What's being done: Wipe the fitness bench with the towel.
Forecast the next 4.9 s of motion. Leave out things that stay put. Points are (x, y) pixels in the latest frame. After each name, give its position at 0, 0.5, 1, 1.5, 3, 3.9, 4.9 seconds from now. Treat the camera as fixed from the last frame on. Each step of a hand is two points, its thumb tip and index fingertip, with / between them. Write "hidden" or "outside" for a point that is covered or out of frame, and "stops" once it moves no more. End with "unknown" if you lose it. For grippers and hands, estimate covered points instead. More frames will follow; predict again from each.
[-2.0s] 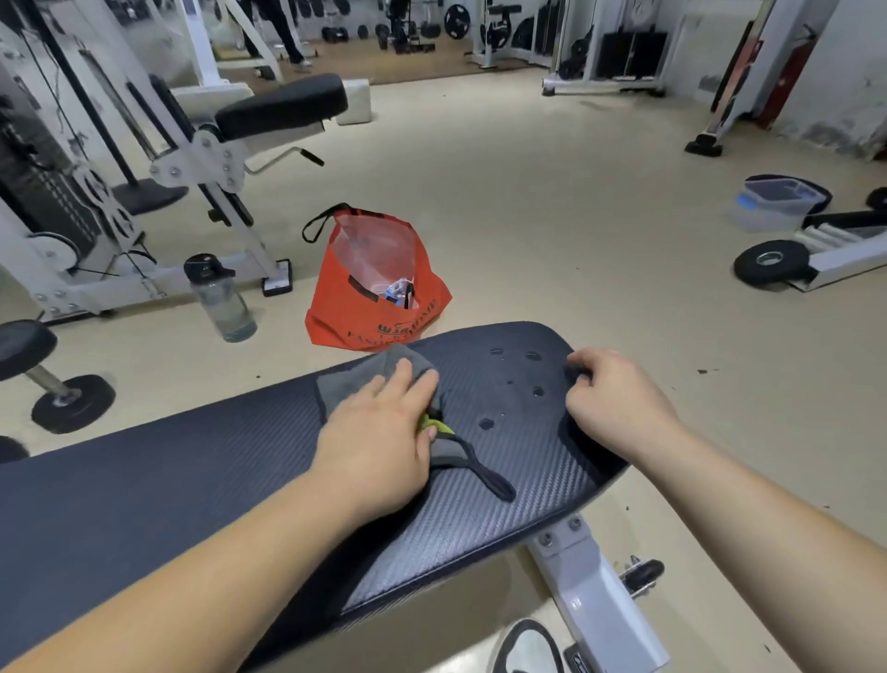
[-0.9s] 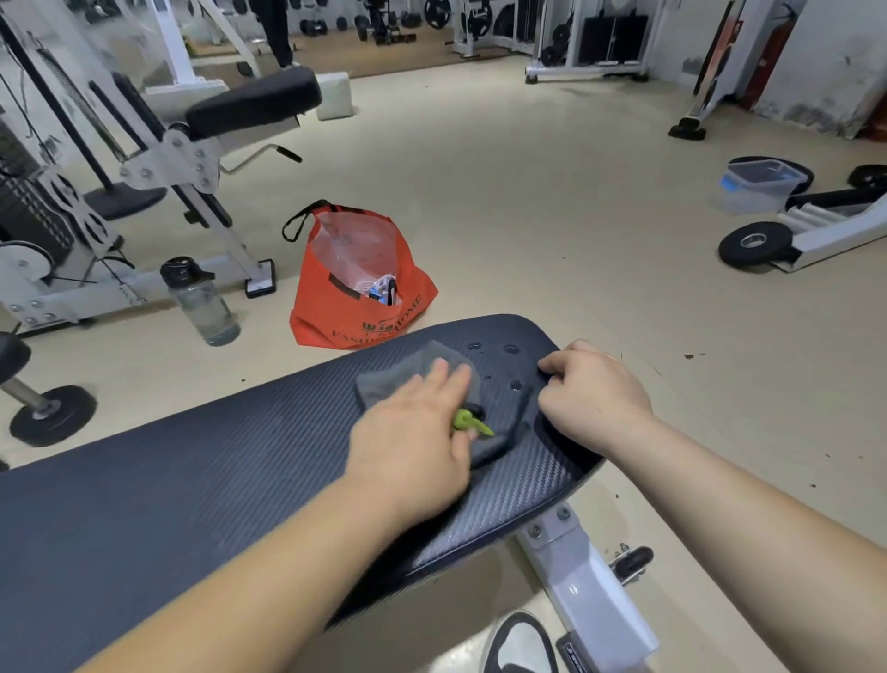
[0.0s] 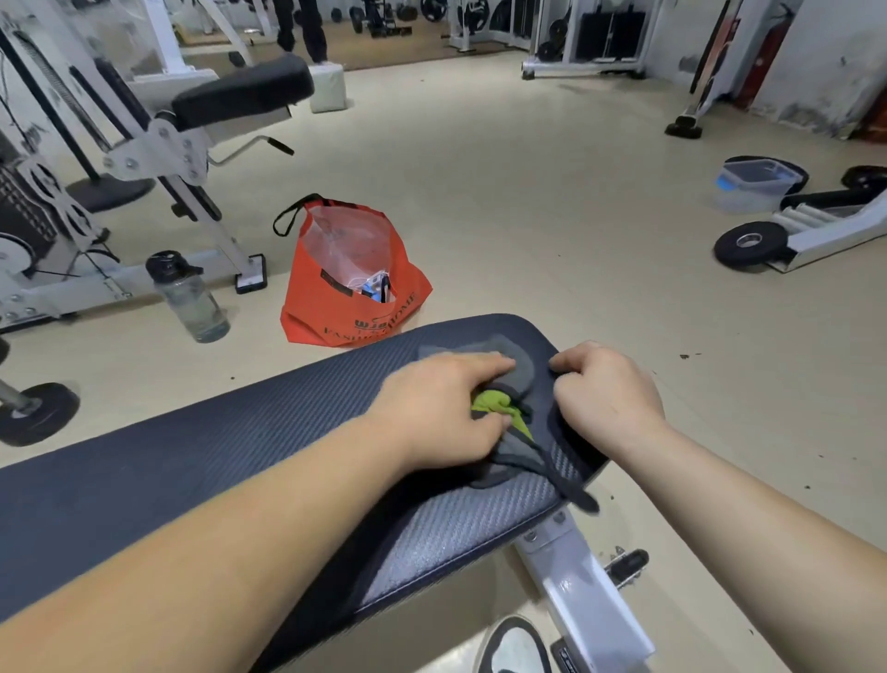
gray and green towel: (492, 402) (421, 345) (539, 365) (563, 417) (497, 374) (540, 471) (489, 342)
left hand: (506, 417)/(512, 357) (447, 364)/(447, 321) (545, 386)/(572, 336) (546, 453)/(605, 406) (490, 390)/(513, 340) (538, 516)/(579, 456) (480, 353)/(482, 318)
right hand: (572, 385)/(547, 368) (568, 380)/(543, 367) (583, 343)/(570, 362) (636, 309)/(583, 359) (603, 319)/(583, 376) (590, 329)/(595, 387) (591, 332)/(596, 382)

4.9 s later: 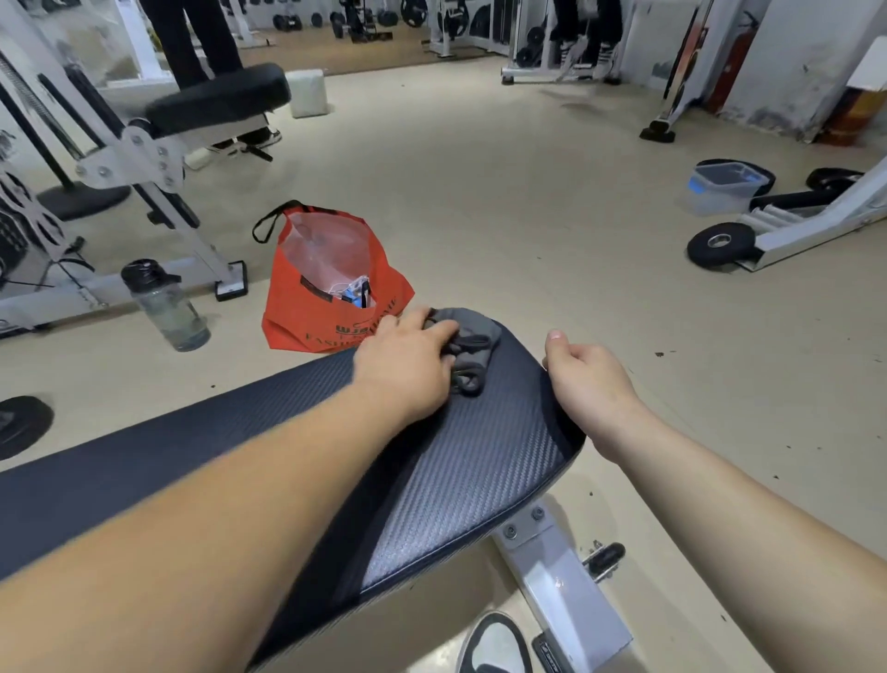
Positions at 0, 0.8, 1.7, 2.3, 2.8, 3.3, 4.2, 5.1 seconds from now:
gray and green towel: (460, 344) (465, 366) (378, 415) (206, 460) (237, 449) (102, 488) outside (14, 462)
left hand: (451, 355)/(453, 320) (453, 374)/(459, 342) (356, 427)/(369, 394) (203, 490)/(192, 457) (239, 476)/(228, 445) (112, 523)/(97, 476) outside (24, 489)/(5, 465)
right hand: (555, 332)/(560, 380) (560, 328)/(554, 381) (451, 360)/(451, 356) (317, 401)/(328, 405) (271, 399)/(279, 411) (214, 410)/(224, 419) (53, 521)/(83, 503) (112, 437)/(119, 435)

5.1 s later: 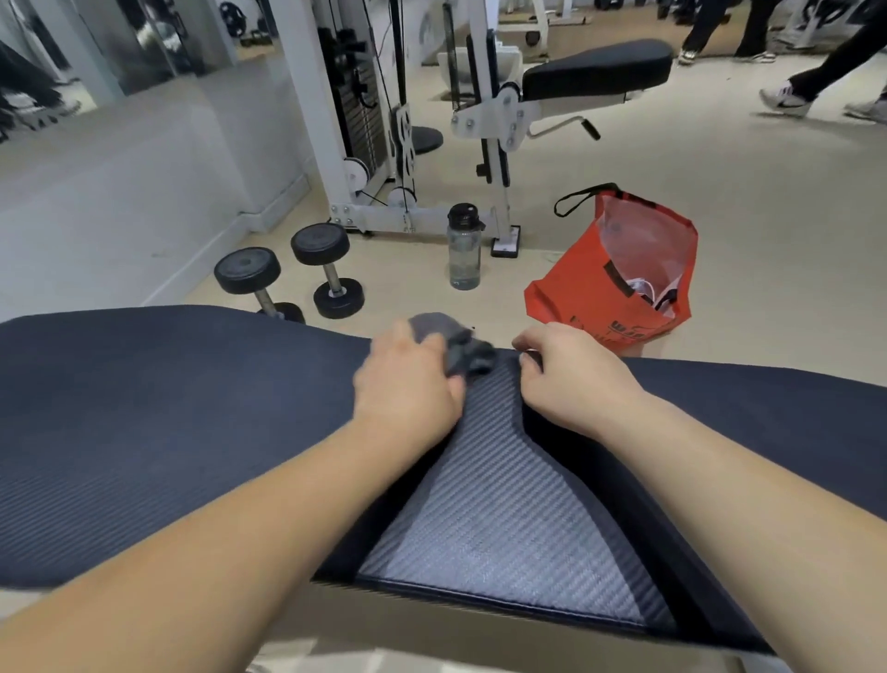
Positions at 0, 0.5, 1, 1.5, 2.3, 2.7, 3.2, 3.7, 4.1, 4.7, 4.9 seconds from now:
gray and green towel: (450, 344) (349, 425) (291, 494) (440, 417) (217, 453) (77, 468) (192, 456) (237, 417) (284, 329) (139, 398) (61, 435)
left hand: (456, 368)/(439, 342) (353, 466)/(344, 419) (295, 543)/(289, 484) (436, 435)/(449, 388) (212, 493)/(219, 441) (99, 500)/(85, 473) (180, 481)/(187, 439) (225, 435)/(234, 394) (275, 350)/(285, 336) (128, 435)/(151, 394) (34, 465)/(56, 420)
right hand: (525, 358)/(516, 356) (413, 395)/(415, 393) (350, 408)/(359, 413) (472, 352)/(454, 327) (253, 389)/(258, 392) (186, 424)/(198, 420) (235, 392)/(245, 380) (285, 356)/(285, 363) (297, 343)/(308, 350) (188, 378)/(202, 383) (149, 393)/(165, 404)

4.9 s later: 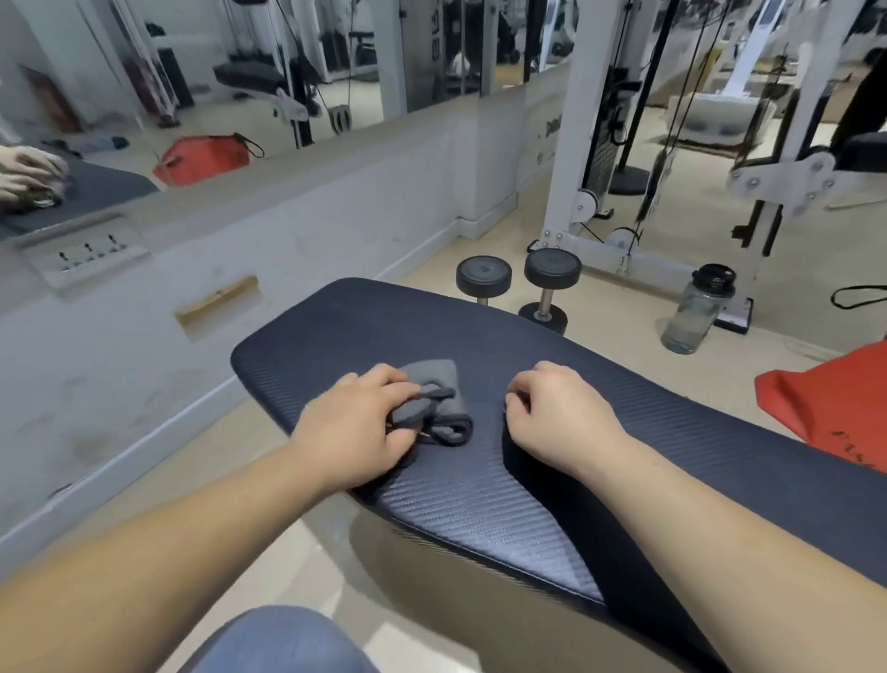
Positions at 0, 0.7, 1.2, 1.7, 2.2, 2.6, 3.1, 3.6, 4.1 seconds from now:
gray and green towel: (432, 402) (405, 421) (528, 341) (565, 356) (445, 373) (417, 318) (309, 343) (337, 379) (261, 333)
left hand: (416, 422)/(425, 386) (390, 446)/(407, 412) (505, 353)/(527, 329) (559, 373)/(580, 350) (418, 384)/(452, 358) (400, 334)/(422, 311) (302, 372)/(303, 348) (341, 421)/(349, 386) (251, 351)/(251, 333)
right hand: (515, 393)/(512, 404) (463, 380)/(461, 374) (562, 348)/(563, 366) (595, 338)/(585, 324) (493, 351)/(488, 345) (437, 336)/(439, 336) (384, 364)/(386, 366) (385, 387)/(383, 387) (340, 360)/(349, 346)

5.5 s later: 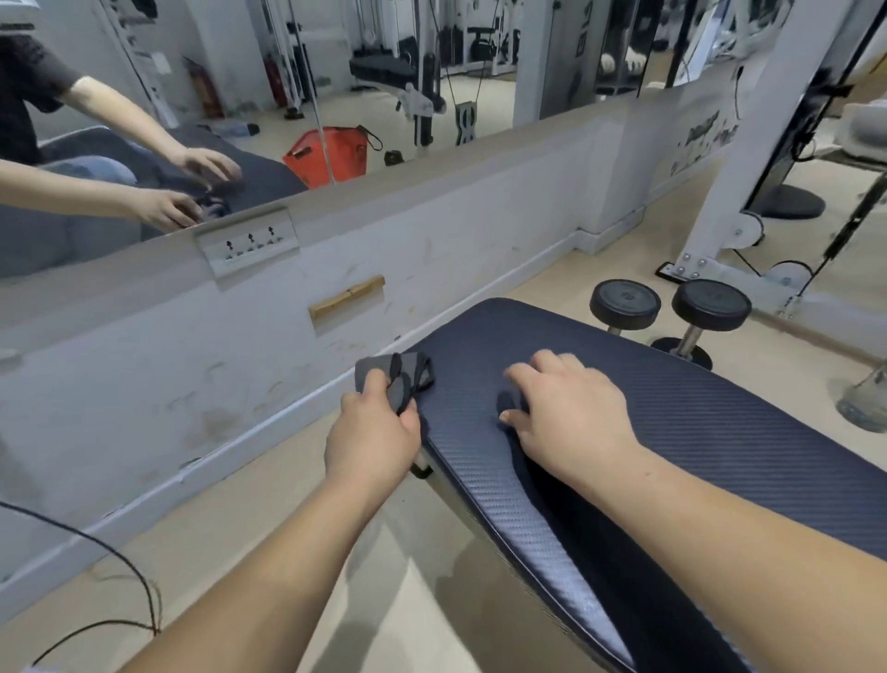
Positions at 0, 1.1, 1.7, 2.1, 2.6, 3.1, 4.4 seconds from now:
gray and green towel: (395, 377) outside outside outside outside outside hidden
left hand: (412, 400)/(394, 397) outside outside outside unknown
right hand: (499, 409)/(511, 377) outside outside outside unknown

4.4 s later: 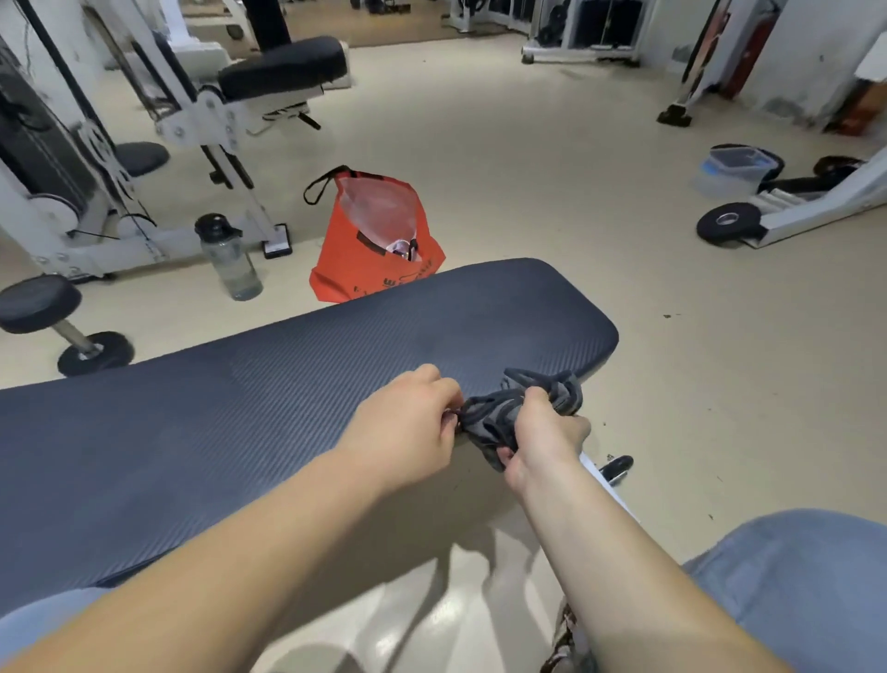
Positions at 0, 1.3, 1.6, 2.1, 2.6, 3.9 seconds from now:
gray and green towel: (516, 408) (589, 291) (547, 304) (528, 258) (490, 244) outside
left hand: (453, 409)/(457, 407) (499, 319)/(503, 311) (440, 311)/(452, 302) (361, 300)/(368, 310) (331, 312)/(353, 307) outside
right hand: (532, 397)/(547, 408) (587, 292)/(592, 284) (549, 321)/(547, 295) (535, 273)/(533, 247) (496, 251)/(487, 252) outside

